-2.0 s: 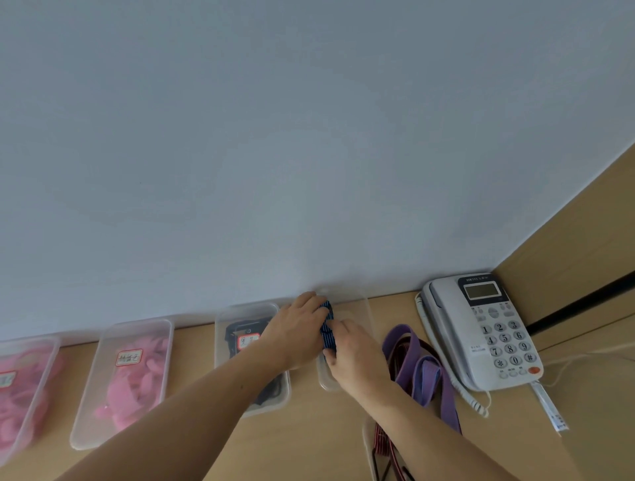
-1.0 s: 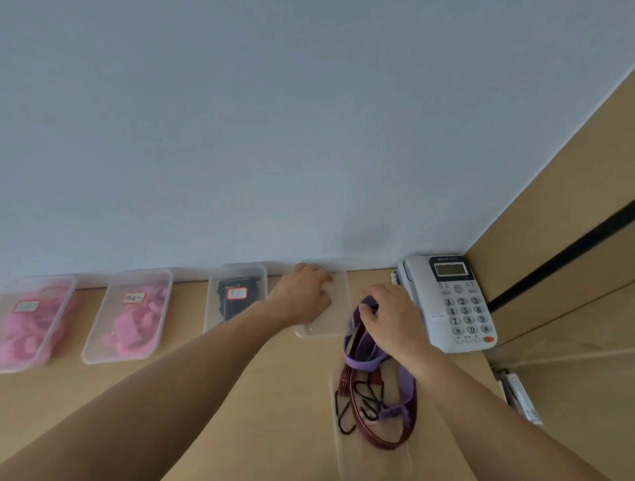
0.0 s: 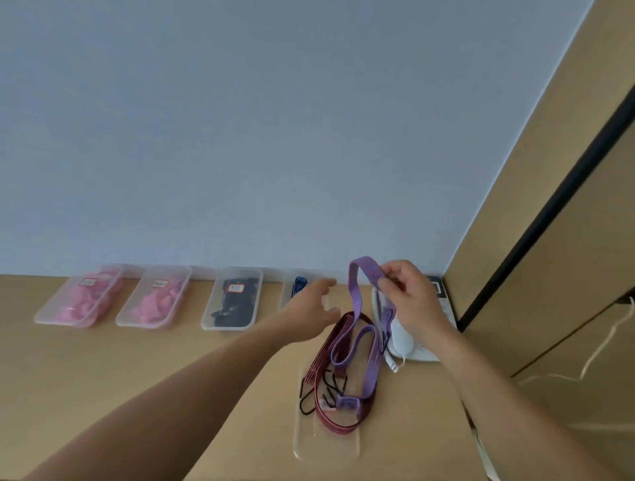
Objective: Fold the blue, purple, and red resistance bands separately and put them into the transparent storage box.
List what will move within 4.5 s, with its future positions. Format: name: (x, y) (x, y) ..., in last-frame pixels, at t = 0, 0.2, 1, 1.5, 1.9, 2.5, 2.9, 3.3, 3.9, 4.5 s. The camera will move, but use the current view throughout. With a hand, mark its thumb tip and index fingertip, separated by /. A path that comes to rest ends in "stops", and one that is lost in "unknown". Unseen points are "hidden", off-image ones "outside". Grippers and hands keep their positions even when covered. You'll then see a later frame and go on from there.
purple elastic band: (365, 332) (371, 319) (361, 311) (353, 302) (357, 294) (365, 283) (361, 277) (372, 279) (370, 271) (383, 274)
left hand: (337, 310)/(332, 280) (363, 279)/(353, 243) (375, 236)/(386, 212) (346, 215)/(358, 209) (357, 248)/(376, 226) (376, 245)/(375, 252) (365, 199)/(377, 206) (357, 191)/(367, 204) (358, 205)/(371, 208) (362, 222)/(377, 224)
right hand: (380, 282)/(378, 278) (393, 254)/(390, 246) (406, 221)/(395, 227) (376, 251)/(375, 237) (383, 220)/(387, 212) (380, 216)/(376, 206) (376, 222)/(375, 227) (375, 233)/(367, 236) (379, 228)/(374, 264) (394, 204)/(365, 240)

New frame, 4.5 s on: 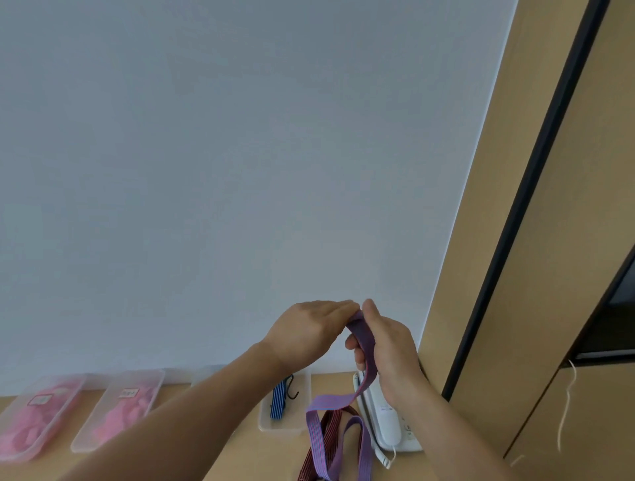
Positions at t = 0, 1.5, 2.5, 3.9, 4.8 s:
purple elastic band: (364, 362) (364, 361) (364, 339) (363, 339) (372, 358)
left hand: (342, 317)/(354, 318) (332, 317)/(351, 319) (352, 303)/(354, 296) (352, 309)/(360, 304) (344, 328)/(364, 308)
right hand: (366, 300)/(346, 332) (364, 308)/(345, 338) (362, 314)/(356, 347) (355, 325)/(351, 352) (366, 314)/(350, 348)

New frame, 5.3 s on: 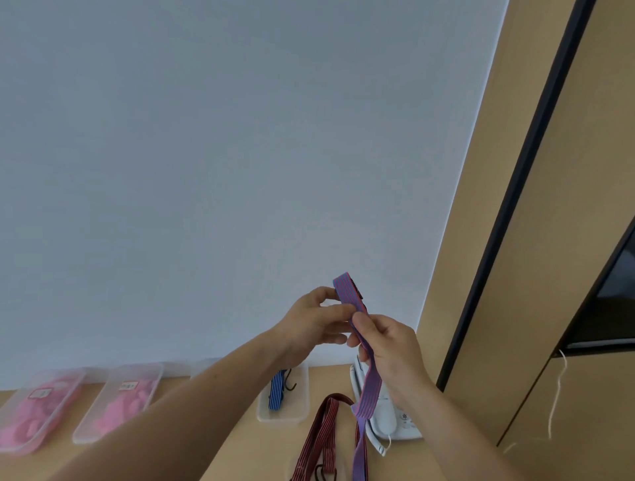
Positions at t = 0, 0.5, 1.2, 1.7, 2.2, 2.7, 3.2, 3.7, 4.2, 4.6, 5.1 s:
purple elastic band: (358, 322) (363, 324) (362, 321) (354, 318) (368, 334) (361, 312) (365, 321) (365, 315) (352, 304) (359, 315) (361, 305)
left hand: (353, 311)/(349, 304) (344, 304)/(349, 287) (341, 299)/(352, 307) (348, 304)/(343, 287) (345, 309)/(357, 300) (356, 300)/(354, 301) (350, 310)/(352, 285) (340, 311)/(338, 283) (357, 298)/(356, 299) (348, 307)/(353, 280) (328, 308)/(351, 268)
right hand: (353, 312)/(347, 330) (370, 299)/(351, 333) (363, 309)/(352, 333) (359, 316)/(350, 343) (367, 299)/(348, 333) (369, 304)/(356, 332) (375, 298)/(353, 333) (376, 298)/(354, 325) (364, 306)/(352, 336) (368, 292)/(348, 325) (368, 293)/(354, 323)

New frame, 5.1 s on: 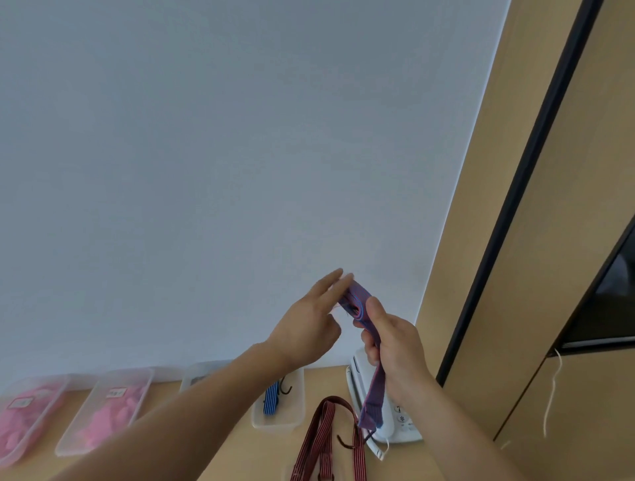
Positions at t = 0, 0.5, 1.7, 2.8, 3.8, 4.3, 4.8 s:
purple elastic band: (360, 309) (349, 302) (348, 316) (338, 307) (359, 336) (338, 331) (304, 355)
left hand: (326, 312)/(349, 271) (346, 302)/(338, 281) (334, 297)/(344, 306) (331, 296)/(334, 296) (331, 343)/(360, 307) (338, 334)/(341, 332) (293, 332)/(309, 347)
right hand: (368, 297)/(353, 328) (362, 316)/(354, 346) (361, 330)/(341, 339) (349, 331)/(346, 347) (361, 320)/(346, 333) (342, 337)/(335, 333) (308, 351)/(301, 341)

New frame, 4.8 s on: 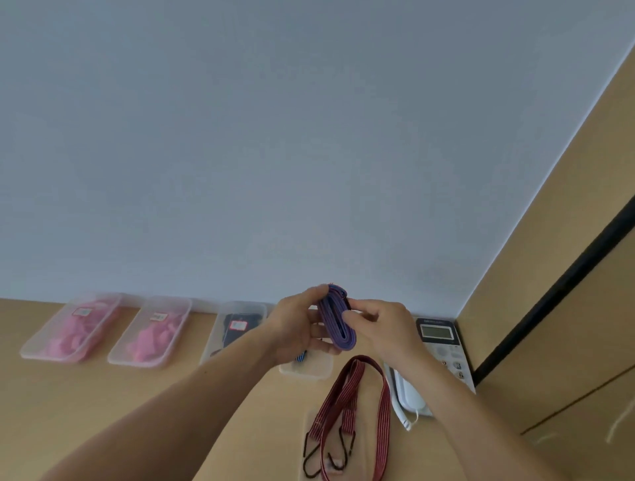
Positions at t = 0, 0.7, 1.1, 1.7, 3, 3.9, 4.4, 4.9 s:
blue striped elastic band: (300, 357) (298, 338) (300, 346) (298, 343) (299, 344) (300, 343) (302, 342) (303, 332)
purple elastic band: (337, 317) (333, 340) (338, 344) (327, 341) (326, 351) (326, 348) (326, 351) (321, 334)
left hand: (328, 290)/(345, 308) (297, 331)/(308, 315) (300, 339)/(321, 328) (294, 337)/(301, 330) (296, 339)/(300, 331) (301, 338)/(320, 318) (305, 344)/(320, 320) (323, 354)/(332, 334)
right hand: (342, 314)/(336, 302) (321, 320)/(322, 316) (328, 324)/(330, 330) (317, 322)/(322, 327) (323, 345)/(323, 330) (315, 364)/(319, 338) (308, 353)/(318, 329) (354, 372)/(355, 376)

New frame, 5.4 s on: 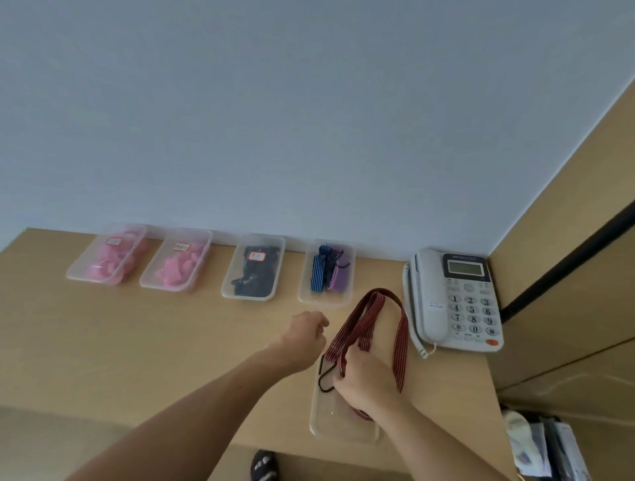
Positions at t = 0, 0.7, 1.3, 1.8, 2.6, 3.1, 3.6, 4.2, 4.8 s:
red striped elastic band: (368, 337) (394, 323) (406, 278) (407, 279) (422, 268) (422, 270) (422, 262) (413, 261) (412, 260)
left hand: (314, 332)/(325, 322) (400, 256)/(405, 267) (422, 218)/(419, 233) (374, 212)/(382, 230) (397, 163)/(405, 180) (403, 188)/(413, 187) (408, 182)/(400, 195) (386, 156)/(393, 181) (384, 172)/(389, 176)
right hand: (331, 367)/(344, 362) (434, 230)/(453, 279) (460, 183)/(434, 207) (430, 191)/(408, 193) (435, 191)/(406, 185) (410, 210)/(408, 215) (415, 204)/(422, 245) (399, 202)/(392, 216) (399, 203)/(389, 237)

